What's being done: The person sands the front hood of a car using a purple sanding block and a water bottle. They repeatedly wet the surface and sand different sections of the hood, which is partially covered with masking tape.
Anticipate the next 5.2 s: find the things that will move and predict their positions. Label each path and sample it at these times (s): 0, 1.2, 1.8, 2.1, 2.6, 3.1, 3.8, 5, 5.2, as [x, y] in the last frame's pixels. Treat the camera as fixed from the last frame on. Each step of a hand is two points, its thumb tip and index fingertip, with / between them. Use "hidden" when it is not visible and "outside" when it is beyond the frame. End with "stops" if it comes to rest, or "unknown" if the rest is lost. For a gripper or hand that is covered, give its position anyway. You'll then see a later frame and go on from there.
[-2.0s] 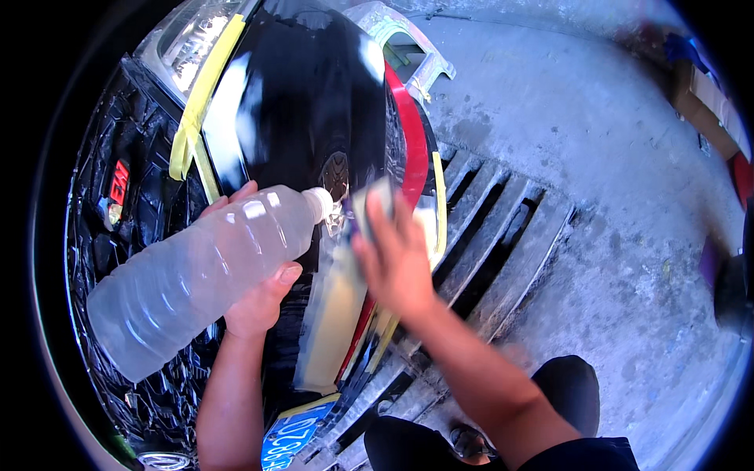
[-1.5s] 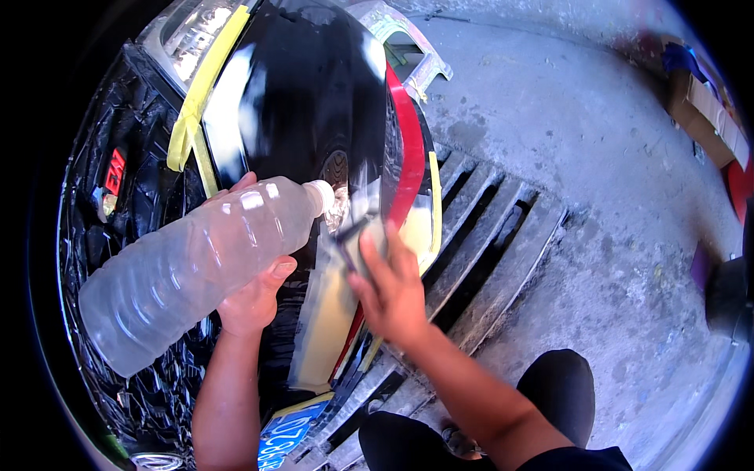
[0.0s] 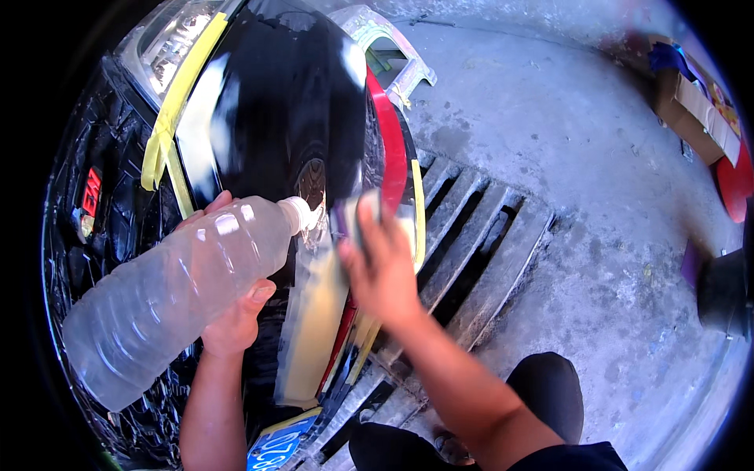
clear plastic water bottle: [179, 292] [181, 298] [174, 300] [181, 300] [179, 299] [178, 282] [178, 275] [190, 283] [192, 288]
purple sanding block: [359, 230] [361, 221] [339, 274] [337, 208] [342, 292] [343, 330] [344, 292] [350, 275] [355, 259]
left hand: [276, 283]/[210, 202] [289, 290]/[218, 206] [282, 295]/[204, 204] [287, 294]/[207, 211] [291, 293]/[219, 206] [291, 304]/[229, 216] [280, 301]/[224, 220] [287, 295]/[218, 210] [288, 298]/[213, 207]
right hand: [344, 243]/[364, 202] [348, 231]/[370, 188] [329, 299]/[337, 257] [325, 237]/[336, 188] [329, 318]/[346, 278] [324, 352]/[348, 315] [325, 308]/[351, 269] [332, 292]/[357, 251] [336, 270]/[364, 231]

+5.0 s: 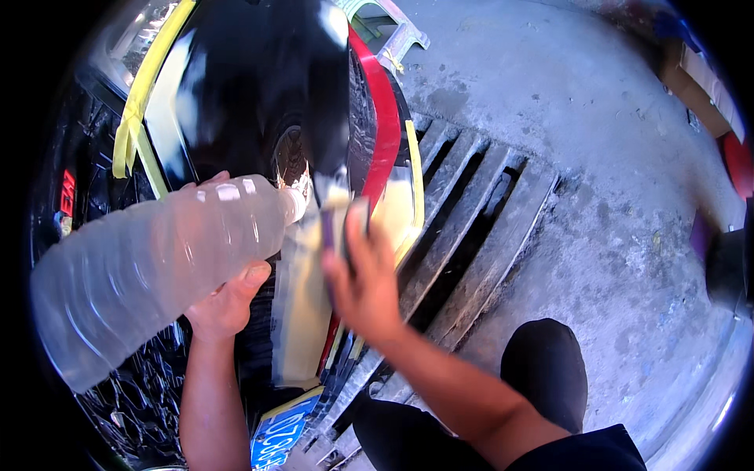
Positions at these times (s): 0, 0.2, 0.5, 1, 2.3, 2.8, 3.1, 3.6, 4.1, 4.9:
clear plastic water bottle: [165, 265] [167, 270] [162, 273] [163, 270] [163, 237] [161, 230] [159, 220] [162, 204] [175, 344] [167, 335]
purple sanding block: [345, 241] [350, 224] [347, 262] [352, 209] [335, 198] [341, 208] [334, 291] [338, 252] [342, 278] [370, 218]
left hand: [269, 267]/[192, 182] [269, 271]/[187, 180] [268, 266]/[184, 178] [268, 268]/[179, 179] [261, 251]/[214, 188] [269, 246]/[226, 193] [266, 245]/[228, 204] [271, 253]/[230, 184] [249, 365]/[184, 281] [264, 347]/[201, 283]
right hand: [327, 261]/[352, 214] [329, 237]/[359, 193] [331, 278]/[354, 231] [335, 205]/[368, 167] [318, 218]/[343, 165] [322, 230]/[344, 181] [319, 314]/[337, 271] [326, 254]/[360, 214] [329, 280]/[363, 239] [351, 218]/[386, 178]

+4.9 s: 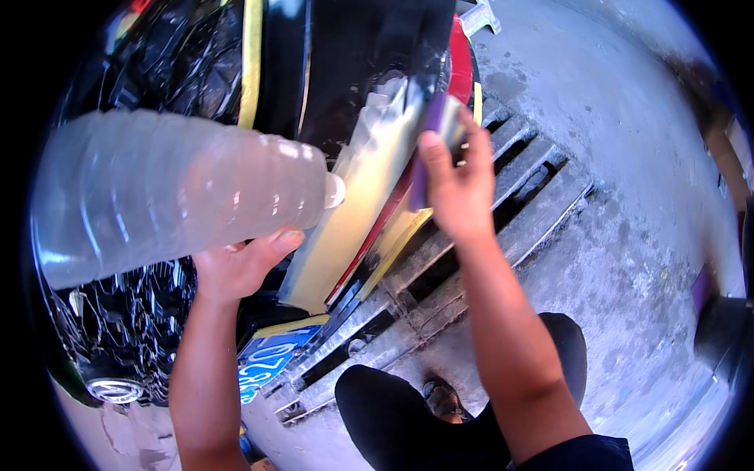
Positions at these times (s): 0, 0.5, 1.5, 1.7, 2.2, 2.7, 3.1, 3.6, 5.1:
clear plastic water bottle: [183, 191] [197, 175] [176, 321] [182, 343] [187, 324] [195, 308] [201, 314] [205, 295] [190, 323]
purple sanding block: [436, 147] [396, 201] [360, 252] [347, 268] [343, 275] [343, 269] [339, 271] [347, 267] [342, 272]
left hand: [301, 234]/[249, 144] [321, 216]/[288, 172] [257, 332]/[210, 280] [243, 350]/[207, 312] [245, 336]/[212, 286] [226, 319]/[200, 282] [234, 328]/[203, 295] [236, 321]/[203, 286] [248, 342]/[203, 296]
right hand: [423, 138]/[458, 118] [403, 230]/[372, 235] [377, 272]/[342, 286] [371, 283]/[336, 299] [365, 288]/[336, 301] [365, 284]/[334, 301] [360, 286]/[331, 303] [370, 282]/[341, 298] [367, 288]/[331, 311]

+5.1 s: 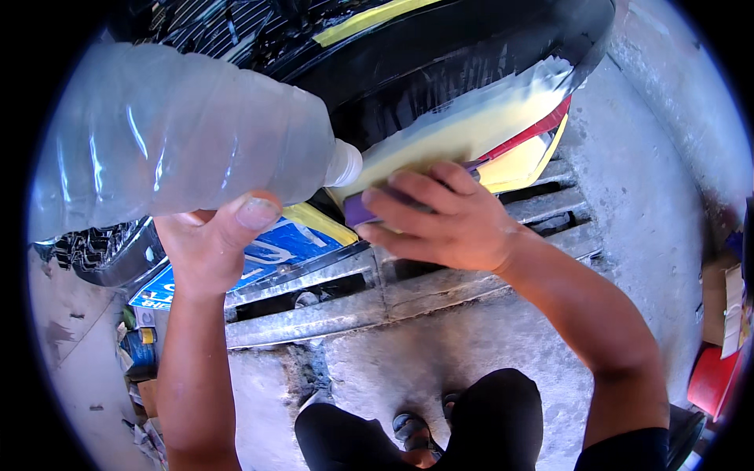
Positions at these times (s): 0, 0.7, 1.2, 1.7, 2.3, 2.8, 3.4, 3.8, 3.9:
clear plastic water bottle: [188, 141] [196, 148] [191, 155] [193, 152] [180, 139] [186, 131] [185, 143] [188, 148] [186, 160]
purple sanding block: [395, 198] [469, 168] [483, 153] [449, 177] [441, 170] [476, 162] [389, 199] [416, 188] [403, 188]
left hand: [270, 209]/[226, 122] [241, 211]/[196, 123] [243, 216]/[198, 117] [267, 215]/[218, 111] [283, 213]/[239, 118] [283, 208]/[243, 127] [273, 207]/[242, 141] [265, 201]/[229, 123] [258, 209]/[219, 118]
right hand: [406, 231]/[365, 234] [466, 199]/[443, 194] [482, 187]/[461, 185] [459, 203]/[429, 201] [448, 205]/[417, 200] [475, 199]/[444, 188] [406, 230]/[365, 232] [429, 217]/[398, 216] [423, 220]/[395, 223]

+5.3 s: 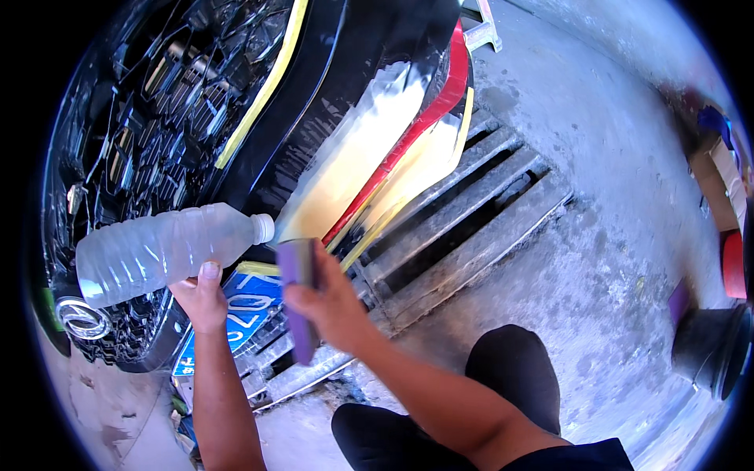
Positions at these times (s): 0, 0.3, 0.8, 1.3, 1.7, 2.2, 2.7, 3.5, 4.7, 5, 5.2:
clear plastic water bottle: [171, 250] [171, 199] [190, 150] [186, 160] [181, 172] [191, 204] [223, 138] [233, 182] [249, 152] [255, 143] [253, 139]
purple sanding block: [300, 294] [352, 252] [342, 227] [366, 188] [383, 164] [400, 107] [412, 99] [404, 90] [391, 115] [422, 75] [388, 130]
left hand: [209, 262]/[185, 229] [221, 216]/[197, 178] [239, 175]/[215, 134] [233, 183]/[205, 136] [241, 196]/[209, 140] [265, 233]/[227, 160] [299, 155]/[285, 92] [289, 165]/[265, 107] [289, 122]/[277, 80] [299, 117]/[286, 73] [289, 130]/[275, 79]
right hand: [292, 282]/[310, 247] [343, 243]/[374, 220] [330, 224]/[380, 204] [358, 182]/[408, 166] [358, 170]/[408, 145] [370, 112]/[416, 91] [381, 107]/[424, 85] [370, 103]/[414, 74] [357, 130]/[397, 98] [390, 86]/[430, 60] [358, 143]/[393, 114]

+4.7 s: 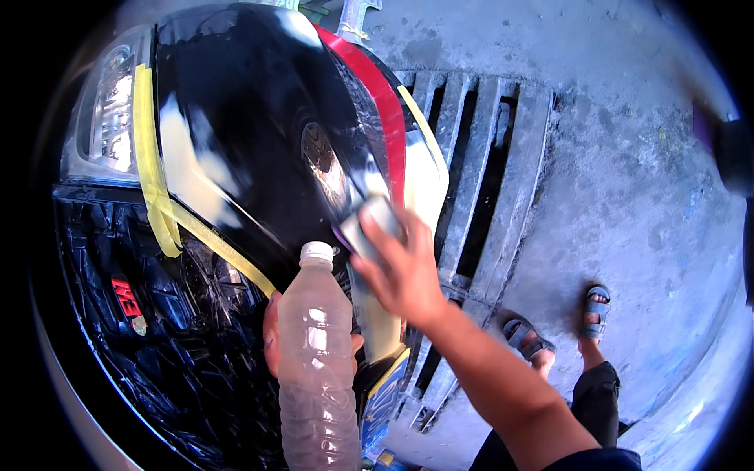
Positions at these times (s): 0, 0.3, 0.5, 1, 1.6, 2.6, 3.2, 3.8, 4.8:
clear plastic water bottle: [318, 363] [318, 359] [316, 362] [312, 359] [309, 362] [307, 366] [303, 367] [302, 364] [322, 365]
purple sanding block: [371, 231] [359, 168] [379, 240] [367, 189] [384, 265] [387, 206] [392, 289] [374, 214] [384, 270]
left hand: [317, 319]/[272, 293] [320, 312]/[273, 286] [326, 330]/[275, 306] [340, 322]/[285, 299] [324, 327]/[289, 304] [341, 329]/[286, 298] [363, 332]/[276, 302] [356, 336]/[279, 301] [330, 301]/[282, 293]
right hand: [358, 262]/[363, 218] [346, 201]/[353, 150] [367, 267]/[372, 228] [353, 223]/[360, 173] [371, 294]/[381, 253] [376, 245]/[386, 203] [387, 317]/[385, 286] [378, 252]/[367, 210] [374, 295]/[378, 258]

